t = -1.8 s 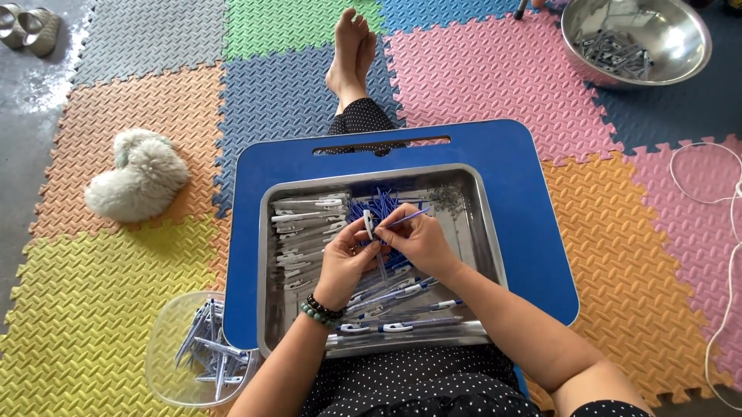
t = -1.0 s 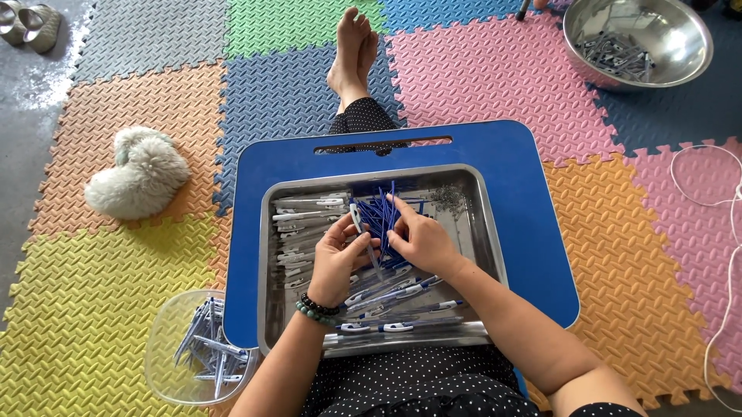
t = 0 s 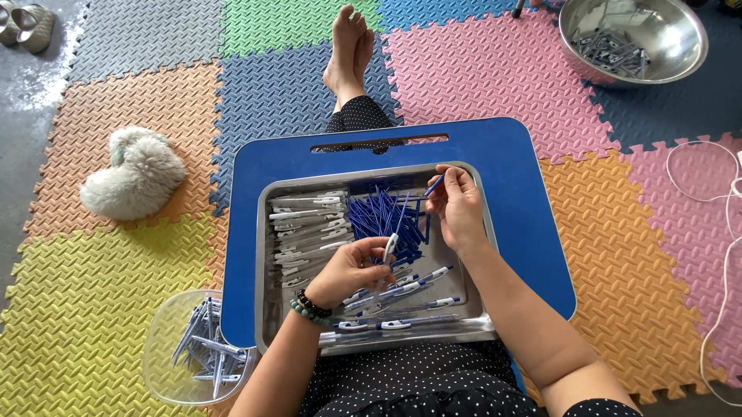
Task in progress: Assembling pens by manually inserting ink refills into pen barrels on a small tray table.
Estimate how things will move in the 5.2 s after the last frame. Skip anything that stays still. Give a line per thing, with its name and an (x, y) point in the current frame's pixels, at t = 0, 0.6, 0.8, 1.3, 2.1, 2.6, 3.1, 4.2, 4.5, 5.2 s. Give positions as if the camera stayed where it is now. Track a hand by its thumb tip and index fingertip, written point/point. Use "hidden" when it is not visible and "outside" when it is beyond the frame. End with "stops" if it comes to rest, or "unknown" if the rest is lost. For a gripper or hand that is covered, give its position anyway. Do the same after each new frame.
thin blue plastic rod: hidden (402, 198) (407, 203) (422, 190) (447, 169) (447, 165) (444, 168) (412, 181) (401, 188) (411, 199)
clear pen barrel with white clip: (387, 256) (380, 267) (367, 263) (359, 252) (318, 242) hidden hidden hidden hidden hidden
clear pen barrel with white clip: hidden hidden hidden hidden hidden hidden (382, 274) (381, 231) (382, 238) (376, 237)
short blue plastic insert: hidden hidden hidden hidden hidden hidden (412, 257) (410, 206) (388, 209) hidden
left hand: (386, 269)/(389, 239) (382, 254)/(381, 233) (374, 246)/(379, 234) (364, 239)/(369, 240) (314, 240)/(316, 231) (365, 280)/(364, 276) (364, 284)/(361, 279) (374, 250)/(370, 237) (391, 248)/(387, 235) (384, 238)/(371, 212)
right hand: (452, 169)/(439, 169) (395, 199)/(391, 209) (406, 194)/(401, 209) (381, 233)/(379, 234) (446, 180)/(446, 181) (445, 178)/(446, 179) (445, 182)/(446, 178) (410, 193)/(400, 192) (397, 196)/(391, 202) (392, 206)/(395, 206)

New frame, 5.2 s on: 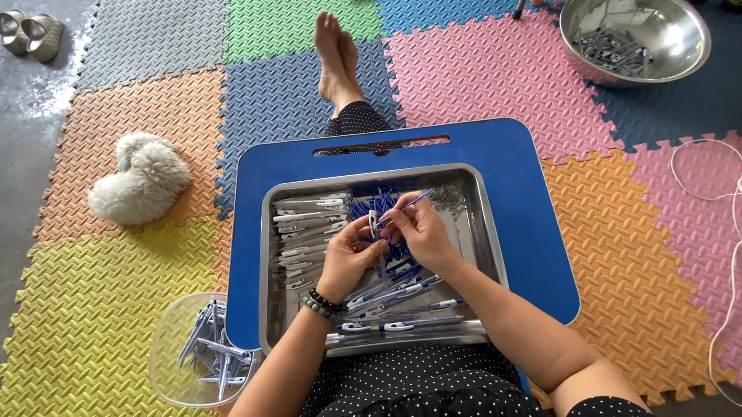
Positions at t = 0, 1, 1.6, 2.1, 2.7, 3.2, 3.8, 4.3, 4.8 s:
thin blue plastic rod: (412, 203) (402, 220) (394, 204) hidden hidden (402, 199) (459, 170) (465, 163) (600, 305)
clear pen barrel with white clip: (378, 241) (374, 240) (371, 239) (390, 260) (388, 266) (380, 271) (318, 237) hidden hidden
short blue plastic insert: hidden hidden hidden (393, 223) (433, 190) hidden hidden hidden hidden
left hand: (385, 242)/(373, 216) (380, 238)/(362, 217) (374, 236)/(362, 216) (395, 259)/(391, 233) (392, 278)/(395, 235) (386, 259)/(386, 225) (310, 225)/(286, 195) (302, 224)/(300, 228) (407, 303)/(402, 293)
right hand: (393, 210)/(396, 209) (378, 234)/(384, 228) (394, 239)/(390, 197) (390, 210)/(394, 222) (453, 170)/(440, 176) (397, 205)/(392, 213) (445, 172)/(447, 178) (459, 166)/(451, 172) (526, 251)/(518, 264)

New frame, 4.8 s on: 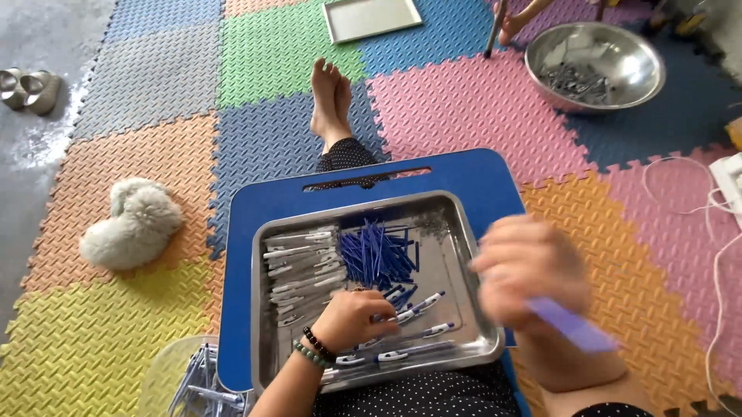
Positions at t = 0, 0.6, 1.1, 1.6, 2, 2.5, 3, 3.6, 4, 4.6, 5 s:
thin blue plastic rod: (568, 323) (411, 211) (410, 198) (443, 157) (391, 212) (420, 200) (397, 218) (392, 232) (400, 245) (398, 255) (401, 254)
clear pen barrel with white clip: hidden hidden (389, 311) (390, 306) (390, 305) (390, 305) (373, 284) (372, 277) stops
left hand: (397, 330)/(392, 319) (390, 329)/(396, 310) (389, 321)/(396, 304) (388, 312)/(392, 297) (387, 311)/(392, 296) (388, 312)/(391, 296) (371, 278)/(378, 263) (368, 277)/(371, 252) (364, 274)/(362, 249) stops
right hand: (500, 274)/(493, 287) (409, 214)/(407, 216) (409, 216)/(407, 217) (432, 183)/(420, 177) (392, 225)/(392, 211) (417, 206)/(411, 194) (388, 249)/(382, 228) (375, 258)/(375, 252) (370, 260)/(375, 256) (370, 268)/(377, 263) (373, 269)/(378, 264)

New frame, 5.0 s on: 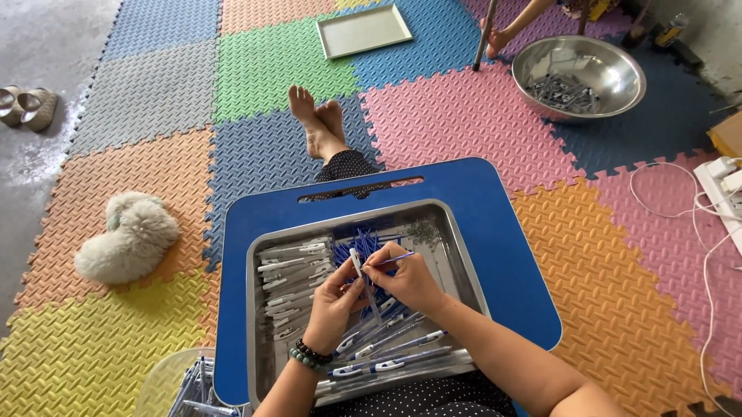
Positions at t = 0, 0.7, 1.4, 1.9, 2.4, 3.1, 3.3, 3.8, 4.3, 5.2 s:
thin blue plastic rod: (394, 258) (390, 267) (399, 256) (395, 261) (384, 278) hidden hidden hidden hidden (380, 249)
clear pen barrel with white clip: (364, 281) (364, 285) (363, 281) (365, 281) (364, 282) (374, 298) (376, 299) (363, 309) (349, 303) (351, 320)
left hand: (361, 284)/(356, 257) (361, 284)/(361, 260) (358, 279)/(355, 255) (360, 279)/(354, 255) (360, 279)/(352, 255) (374, 296)/(373, 268) (375, 301)/(378, 275) (358, 291)/(365, 269) (349, 283)/(361, 276) (352, 293)/(359, 285)
right hand: (368, 274)/(372, 269) (366, 279)/(368, 273) (364, 268)/(372, 264) (364, 272)/(371, 269) (362, 276)/(359, 268) (374, 253)/(381, 263) (394, 227)/(384, 233) (381, 242)/(373, 253) (374, 259)/(371, 267) (383, 247)/(376, 244)

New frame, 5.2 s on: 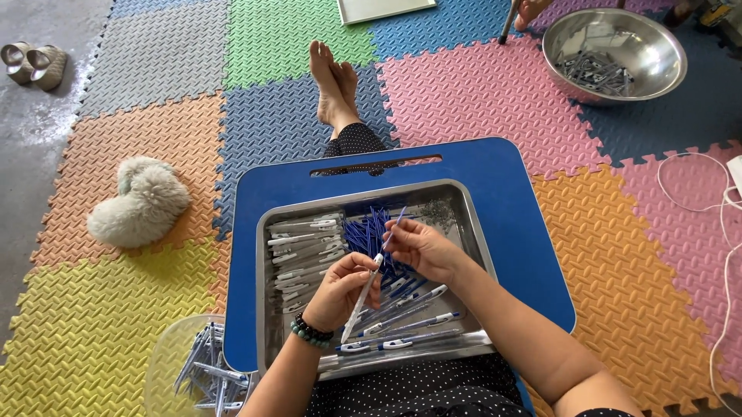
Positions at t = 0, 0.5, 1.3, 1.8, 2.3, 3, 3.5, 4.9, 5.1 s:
thin blue plastic rod: (394, 228) (458, 193) (462, 185) (460, 185) (464, 185) (402, 225) (406, 239) hidden hidden
clear pen barrel with white clip: (362, 298) (323, 249) hidden hidden hidden hidden hidden hidden hidden
clear pen barrel with white clip: hidden hidden hidden (396, 287) (370, 236) (373, 253) (372, 256) (376, 262) (388, 272)
short blue plastic insert: hidden hidden hidden hidden (363, 199) (364, 216) (362, 219) (376, 226) (393, 238)
left hand: (364, 271)/(371, 263) (316, 255)/(325, 246) (366, 308)/(363, 305) (385, 291)/(383, 286) (372, 258)/(364, 228) (377, 261)/(372, 238) (377, 261)/(370, 233) (378, 273)/(376, 245) (389, 284)/(388, 255)
right hand: (397, 227)/(389, 223) (447, 199)/(450, 198) (451, 192)/(453, 192) (449, 195)/(450, 195) (454, 189)/(450, 192) (379, 240)/(385, 235) (375, 251)/(382, 244) (392, 224)/(381, 228) (388, 226)/(394, 238)

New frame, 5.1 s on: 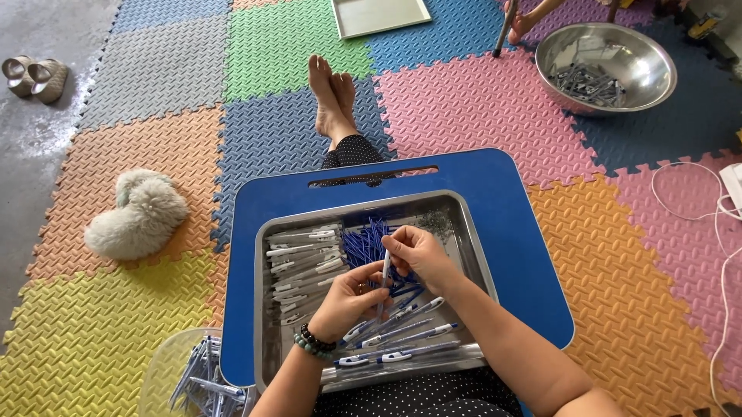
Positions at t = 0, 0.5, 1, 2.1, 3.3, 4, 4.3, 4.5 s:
thin blue plastic rod: hidden hidden (396, 233) (390, 238) (465, 198) (456, 198) (451, 197) (438, 210)
clear pen barrel with white clip: (384, 280) (391, 304) (372, 300) (338, 283) hidden hidden hidden hidden
short blue plastic insert: (388, 247) (426, 217) hidden hidden hidden hidden hidden hidden
left hand: (385, 293)/(384, 264) (391, 317)/(400, 291) (370, 285)/(380, 259) (342, 262)/(351, 261) (409, 311)/(405, 306) (410, 322)/(405, 316) (407, 305)/(406, 304) (361, 265)/(364, 254)
right hand: (383, 235)/(390, 247) (442, 202)/(428, 203) (386, 234)/(369, 255) (392, 229)/(383, 235) (456, 198)/(451, 202) (448, 201)/(446, 211) (439, 204)/(439, 210) (423, 219)/(425, 210)

